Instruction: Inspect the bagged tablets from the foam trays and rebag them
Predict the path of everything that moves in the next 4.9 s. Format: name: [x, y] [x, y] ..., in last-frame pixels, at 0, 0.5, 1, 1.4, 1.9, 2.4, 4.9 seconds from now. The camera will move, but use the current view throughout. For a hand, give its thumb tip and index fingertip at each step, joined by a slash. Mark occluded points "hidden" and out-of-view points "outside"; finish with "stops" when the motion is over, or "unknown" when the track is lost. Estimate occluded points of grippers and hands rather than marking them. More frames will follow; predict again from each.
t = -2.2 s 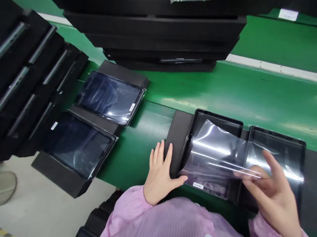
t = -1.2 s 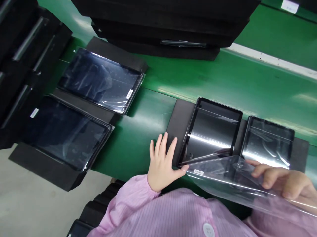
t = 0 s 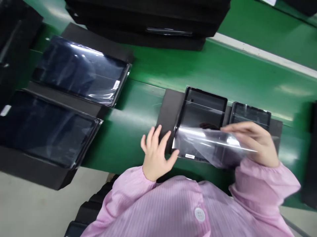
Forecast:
clear plastic film with white label: [211, 145] [197, 130] [186, 120] [196, 123] stops
clear plastic film with white label: [249, 128] [249, 128] [249, 128] [249, 128] [249, 128] [243, 131] hidden
left hand: [174, 149]/[170, 133] [174, 142]/[172, 125] [173, 143]/[172, 124] [195, 152]/[210, 145] [231, 165]/[229, 160] [225, 154]/[224, 156] [219, 155]/[218, 126]
right hand: [231, 133]/[231, 131] [206, 105]/[204, 72] [203, 98]/[211, 83] [254, 120]/[257, 104] [273, 161]/[269, 154] [282, 164]/[276, 158] unknown

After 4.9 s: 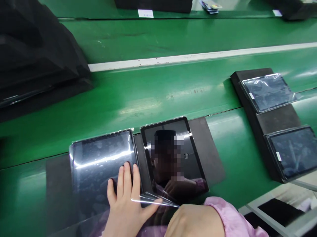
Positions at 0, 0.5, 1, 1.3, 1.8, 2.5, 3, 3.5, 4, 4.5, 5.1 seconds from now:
dark gray tablet: [104, 174] [104, 174] [104, 174] [104, 174] [108, 189] [114, 187] [120, 174] outside outside [119, 229] outside
dark gray tablet: [173, 160] [173, 160] [173, 160] [173, 160] [173, 175] [108, 188] [117, 192] outside outside outside hidden
clear plastic film with white label: [104, 174] [104, 174] [104, 174] [104, 174] [109, 188] hidden hidden hidden hidden hidden hidden
clear plastic film with white label: hidden [139, 224] [176, 163] [176, 163] [173, 176] [107, 190] [116, 194] hidden hidden hidden hidden
left hand: [159, 195]/[135, 166] [159, 194]/[133, 164] [159, 189]/[133, 160] [94, 206]/[69, 194] [67, 233]/[77, 203] [71, 226]/[87, 198] [81, 235]/[80, 220] unknown

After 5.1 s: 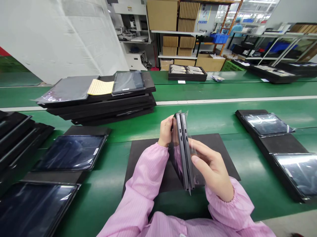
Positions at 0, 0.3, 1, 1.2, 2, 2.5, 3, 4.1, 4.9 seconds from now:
dark gray tablet: [187, 151] [189, 150] [189, 148] [189, 148] [192, 162] [192, 168] [193, 171] [200, 166] [205, 169]
dark gray tablet: [181, 151] [183, 150] [183, 148] [183, 148] [185, 162] [185, 168] [186, 171] [193, 166] [198, 168]
left hand: [171, 116]/[179, 122] [172, 116]/[179, 123] [172, 114]/[179, 123] [172, 115]/[179, 123] [176, 123]/[187, 127] [176, 127]/[189, 130] [177, 129]/[191, 131] [202, 151]/[205, 122] [193, 133]/[206, 127]
right hand: [191, 155]/[183, 142] [191, 155]/[183, 138] [188, 159]/[182, 134] [189, 159]/[182, 134] [189, 174]/[182, 149] [189, 177]/[182, 155] [188, 176]/[185, 158] [198, 164]/[192, 155] [203, 167]/[196, 159]

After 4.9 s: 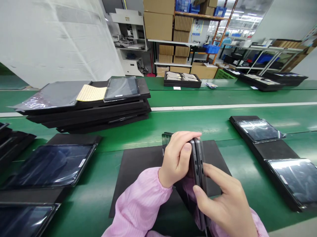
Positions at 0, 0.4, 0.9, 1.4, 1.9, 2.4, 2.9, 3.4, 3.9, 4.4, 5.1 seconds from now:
dark gray tablet: [202, 183] [203, 188] [192, 176] [191, 185] [191, 189] [194, 184] [194, 187] [193, 192] [194, 193] stops
dark gray tablet: [194, 183] [195, 188] [185, 176] [183, 186] [184, 189] [187, 185] [187, 187] [186, 193] [187, 193] stops
left hand: [189, 144]/[202, 137] [190, 152]/[205, 144] [177, 135]/[192, 129] [176, 146]/[193, 134] [177, 152]/[194, 139] [181, 146]/[196, 138] [179, 147]/[196, 138] [185, 171]/[196, 142] [180, 177]/[196, 140] [180, 175]/[196, 140] [181, 181]/[194, 139]
right hand: [200, 181]/[192, 173] [199, 187]/[194, 178] [187, 171]/[185, 170] [187, 182]/[184, 177] [185, 187]/[184, 177] [191, 180]/[186, 174] [192, 181]/[186, 174] [191, 188]/[185, 180] [193, 188]/[185, 181] [193, 186]/[185, 178] [194, 184]/[186, 181]

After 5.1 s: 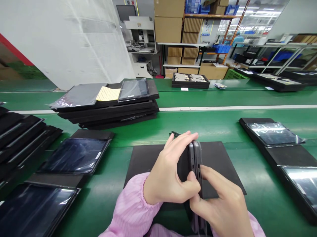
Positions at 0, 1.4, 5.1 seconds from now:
dark gray tablet: [200, 186] [201, 185] [174, 157]
dark gray tablet: [193, 186] [193, 185] [169, 159]
left hand: [186, 175]/[199, 137] [192, 159]/[200, 133] unknown
right hand: [199, 179]/[191, 175] [199, 179]/[191, 173] [181, 176]/[185, 183]

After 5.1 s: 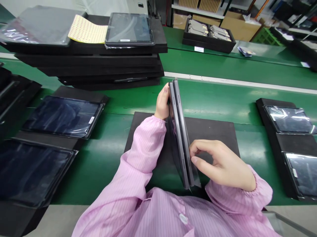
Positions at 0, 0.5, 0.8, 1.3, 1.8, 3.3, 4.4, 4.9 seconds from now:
dark gray tablet: [184, 134] [183, 135] [183, 135] [187, 150] [194, 152] [208, 154] [202, 149] [206, 157]
dark gray tablet: [178, 136] [177, 135] [177, 136] [179, 151] [186, 153] [199, 154] [194, 150] [197, 157]
right hand: [192, 157]/[196, 165] [187, 157]/[195, 163] [187, 157]/[194, 163] [191, 154]/[203, 167] [195, 153]/[209, 165] [209, 150]/[231, 164] [206, 133]/[211, 157] [190, 144]/[193, 134]

